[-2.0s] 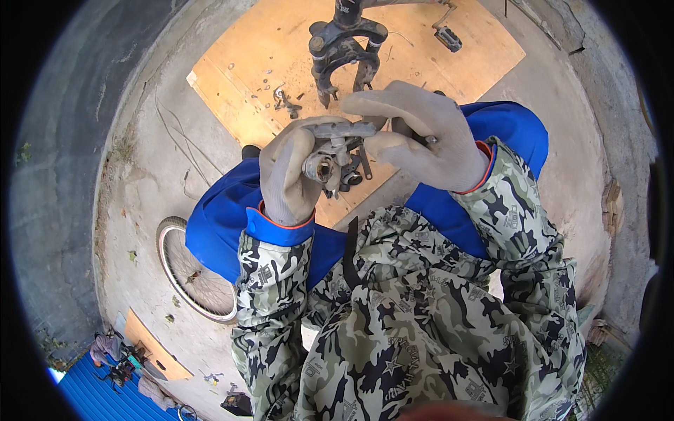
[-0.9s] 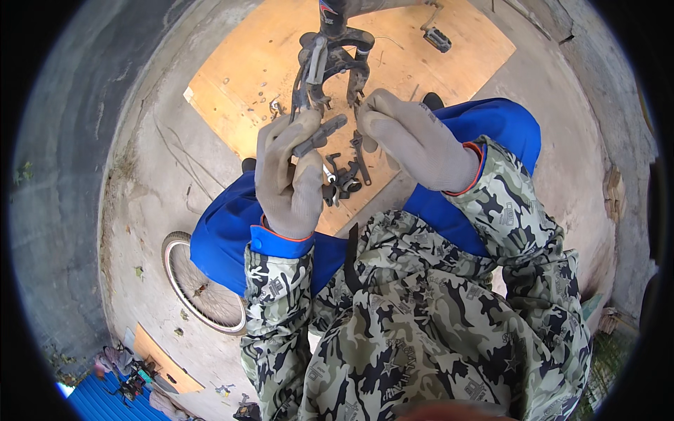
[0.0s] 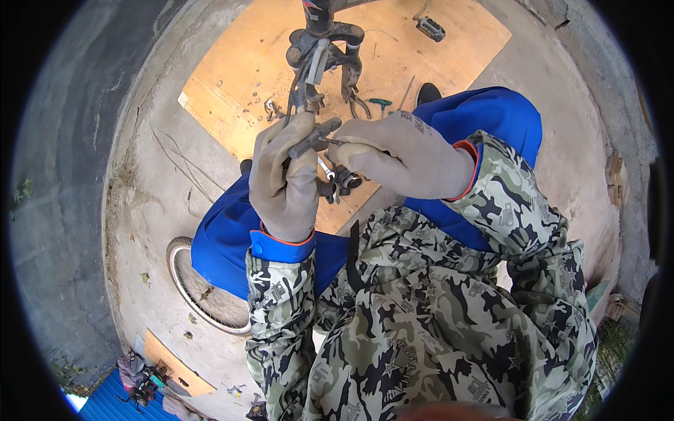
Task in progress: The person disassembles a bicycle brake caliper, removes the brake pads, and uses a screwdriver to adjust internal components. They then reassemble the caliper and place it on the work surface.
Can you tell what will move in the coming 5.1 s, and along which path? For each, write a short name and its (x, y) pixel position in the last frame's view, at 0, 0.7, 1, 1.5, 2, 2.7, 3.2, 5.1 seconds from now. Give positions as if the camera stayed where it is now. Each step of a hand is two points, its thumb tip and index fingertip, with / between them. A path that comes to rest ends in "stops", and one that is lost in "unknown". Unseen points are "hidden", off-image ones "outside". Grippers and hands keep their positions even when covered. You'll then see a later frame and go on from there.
metal V-brake arm with brake pad: (305, 105) (297, 105) (293, 105) (288, 124) (317, 137) (335, 148) (333, 174) (314, 159)
small black-handled screwdriver: (339, 142) (324, 138) (376, 94) (352, 115) (354, 150) (361, 157) hidden (366, 136)
left hand: (314, 162)/(297, 121) (302, 149)/(294, 123) (284, 156)/(286, 117) (284, 177)/(249, 114) (309, 179)/(251, 124) (325, 182)/(272, 128) (318, 190)/(267, 138) (342, 196)/(289, 124)
right hand: (345, 155)/(339, 148) (339, 154)/(340, 157) (359, 120)/(362, 120) (343, 141)/(325, 126) (321, 200)/(312, 100) (321, 197)/(313, 107) (325, 196)/(299, 114) (323, 161)/(330, 135)

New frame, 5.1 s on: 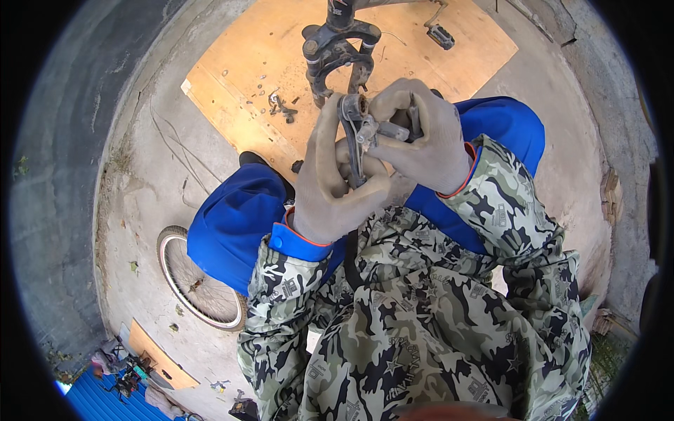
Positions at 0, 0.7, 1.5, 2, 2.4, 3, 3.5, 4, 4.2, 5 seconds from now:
metal V-brake arm with brake pad: (356, 137) (351, 139) (351, 139) (349, 139) (351, 139) (350, 139) (351, 138) (350, 141) (349, 140) (353, 122)
small black-handled screwdriver: (414, 118) (412, 133) (413, 135) (412, 135) (408, 137) (397, 129) (395, 126) (395, 126) (395, 124) hidden
left hand: (381, 177)/(329, 100) (357, 171)/(366, 108) (353, 164)/(359, 109) (352, 166)/(359, 110) (352, 168)/(361, 114) (357, 165)/(365, 117) (345, 156)/(355, 109) (336, 147)/(355, 109) (337, 145)/(352, 106) (343, 128)/(339, 98)
right hand: (367, 139)/(378, 113) (375, 139)/(376, 99) (378, 140)/(375, 98) (377, 139)/(373, 98) (377, 152)/(369, 97) (376, 136)/(366, 95) (382, 127)/(363, 91) (385, 124)/(362, 94) (384, 122)/(361, 94) (410, 333)/(395, 315)

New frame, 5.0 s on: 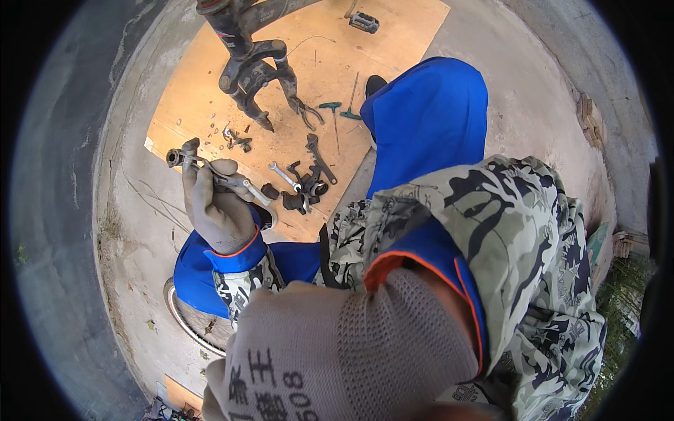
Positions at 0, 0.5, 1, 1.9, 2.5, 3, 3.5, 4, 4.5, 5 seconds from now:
metal V-brake arm with brake pad: (207, 165) (151, 230) (149, 253) (157, 238) (147, 235) (146, 225) (150, 213) (156, 251) (129, 250) (128, 235)
long green T-handle hex key: (353, 98) (353, 98) (353, 98) (353, 98) (353, 98) (285, 129) (285, 127) (243, 162) (161, 217) (166, 200)
left hand: (195, 177)/(195, 149) (145, 239)/(144, 220) (150, 258)/(135, 233) (148, 235)/(144, 221) (142, 243)/(138, 220) (143, 233)/(139, 215) (153, 222)/(144, 208) (149, 251)/(143, 225) (115, 262)/(110, 229) (118, 246)/(118, 216)
right hand: (262, 343)/(233, 327) (240, 367)/(221, 349) (296, 153)/(305, 164) (314, 165)/(319, 163) (288, 149)/(291, 132) (285, 151)/(285, 139) (283, 147)/(286, 141) (233, 148)/(251, 139) (158, 190)/(169, 202) (167, 166)/(182, 179)

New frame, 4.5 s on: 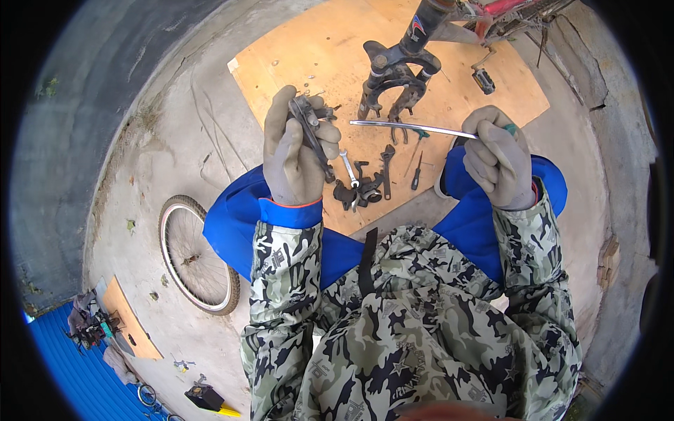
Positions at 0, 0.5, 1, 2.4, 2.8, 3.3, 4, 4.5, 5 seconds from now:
metal V-brake arm with brake pad: (309, 124) (353, 110) (346, 110) (340, 128) (343, 125) (328, 121) (423, 129) (433, 133) (444, 131)
long green T-handle hex key: (437, 129) (420, 133) (409, 141) (366, 183) (367, 180) (402, 117) (379, 101) (376, 106) (378, 109)
left hand: (288, 121)/(286, 88) (340, 109)/(340, 85) (337, 119)/(338, 98) (307, 100)/(343, 119) (315, 94)/(349, 116) (294, 95)/(333, 93) (408, 100)/(403, 72) (443, 127)/(430, 91) (445, 130)/(421, 84)
right hand: (487, 120)/(469, 129) (492, 112)/(474, 122) (482, 124)/(462, 128) (420, 217)/(434, 204) (434, 205)/(438, 199) (452, 165)/(451, 153) (429, 157)/(442, 118) (440, 151)/(445, 130) (453, 138)/(452, 123)

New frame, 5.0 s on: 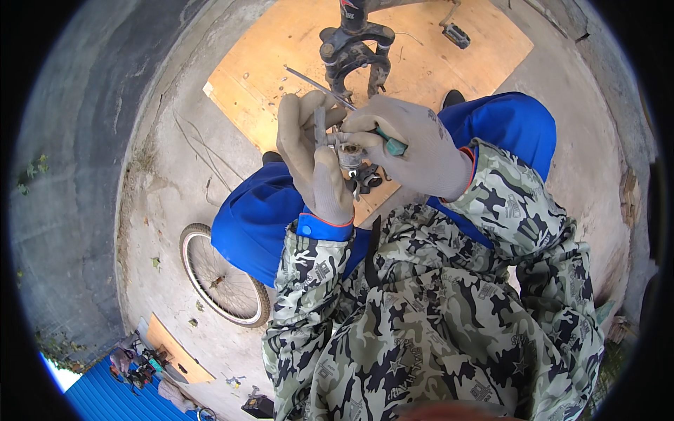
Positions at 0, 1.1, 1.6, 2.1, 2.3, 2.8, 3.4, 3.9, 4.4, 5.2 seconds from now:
metal V-brake arm with brake pad: (337, 143) (350, 161) (346, 155) (347, 134) (351, 134) (358, 135) (362, 137) (364, 134) (376, 133) (403, 114)
long green T-handle hex key: (342, 101) (343, 97) (344, 99) (342, 111) (330, 108) (331, 122) (333, 119) (321, 120) (321, 123) (402, 87)
left hand: (321, 150)/(297, 97) (349, 159)/(345, 121) (331, 149)/(341, 122) (326, 137)/(337, 119) (330, 135)/(336, 112) (345, 139)/(342, 119) (346, 135)/(353, 125) (349, 133)/(358, 121) (360, 132)/(356, 116) (394, 113)/(389, 99)
right hand: (356, 145)/(350, 127) (370, 147)/(360, 139) (363, 146)/(369, 139) (358, 129)/(369, 136) (362, 125)/(368, 140) (367, 119)/(373, 139) (369, 121)/(379, 143) (371, 102)/(376, 133) (387, 90)/(387, 132) (413, 88)/(418, 114)

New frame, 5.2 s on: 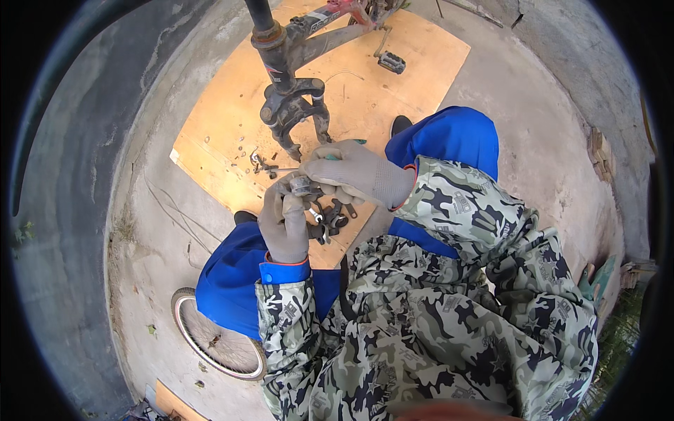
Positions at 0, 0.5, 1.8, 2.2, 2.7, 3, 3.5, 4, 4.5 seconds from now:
metal V-brake arm with brake pad: (303, 189) (303, 195) (292, 212) (301, 210) stops
long green T-handle hex key: (297, 168) (282, 160) (306, 190) (313, 186) (312, 184) (315, 190) (321, 201) (305, 178) (308, 180)
left hand: (293, 193)/(295, 176) (292, 199)/(291, 182) (286, 213)/(277, 201) (293, 213)/(282, 199) (291, 212)/(282, 198) (290, 209)/(282, 196) (287, 211)/(278, 195) stops
right hand: (304, 168)/(317, 185) (295, 173)/(306, 182) (292, 199)/(291, 205) (300, 200)/(301, 208) (296, 196)/(300, 204) (292, 190)/(304, 205) (290, 194)/(297, 202) stops

